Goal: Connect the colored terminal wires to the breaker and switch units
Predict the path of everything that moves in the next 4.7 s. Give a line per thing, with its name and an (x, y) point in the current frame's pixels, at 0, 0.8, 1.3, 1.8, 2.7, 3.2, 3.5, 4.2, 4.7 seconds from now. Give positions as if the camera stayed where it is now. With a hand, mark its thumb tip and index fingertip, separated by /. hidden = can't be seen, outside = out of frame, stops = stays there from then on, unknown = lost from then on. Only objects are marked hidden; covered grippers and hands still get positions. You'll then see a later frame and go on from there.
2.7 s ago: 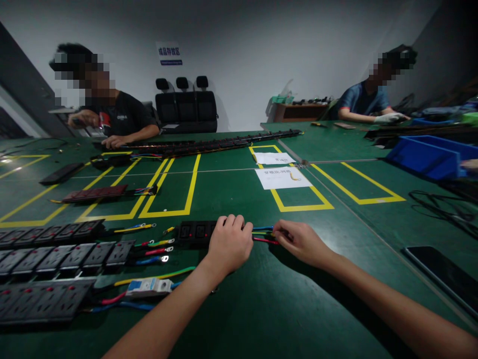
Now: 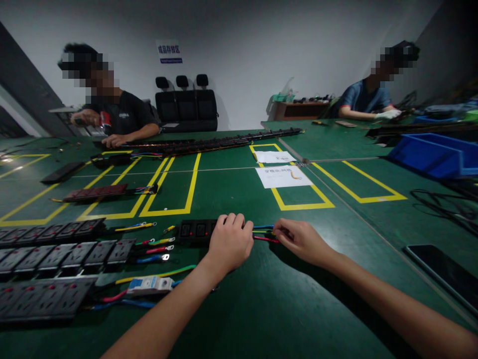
right hand: (277, 232)/(276, 237) (278, 229)/(279, 233) (284, 224)/(279, 226) (283, 225)/(276, 227) (280, 226)/(276, 225) (280, 226)/(275, 226) (280, 226)/(276, 226) (281, 226)/(276, 225) (266, 226)/(263, 226)

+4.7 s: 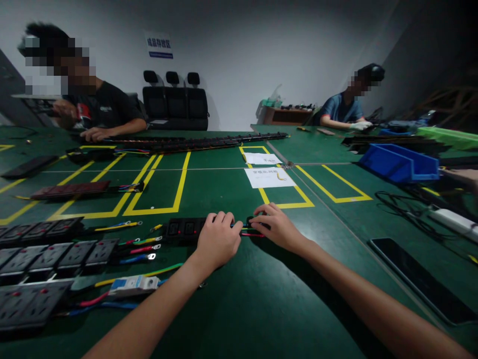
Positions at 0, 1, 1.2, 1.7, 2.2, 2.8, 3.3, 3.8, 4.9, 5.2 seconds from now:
right hand: (253, 224)/(250, 225) (255, 223)/(254, 227) (256, 220)/(257, 226) (257, 222)/(251, 218) (256, 224)/(251, 223) (255, 225)/(250, 223) (255, 226)/(249, 221) (257, 226)/(251, 223) (263, 226)/(258, 219) (263, 224)/(259, 221)

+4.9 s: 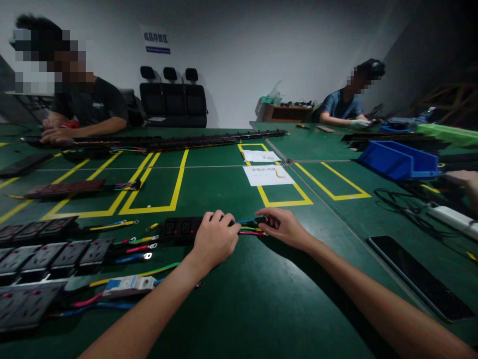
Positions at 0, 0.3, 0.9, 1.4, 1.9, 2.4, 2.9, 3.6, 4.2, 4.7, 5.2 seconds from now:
right hand: (261, 224)/(256, 217) (261, 222)/(257, 219) (266, 222)/(263, 220) (266, 222)/(263, 220) (266, 220)/(261, 216) (256, 226)/(251, 220) (264, 222)/(259, 220) (262, 224)/(249, 225) (265, 221)/(259, 222) (270, 214)/(267, 216) (268, 216)/(264, 218)

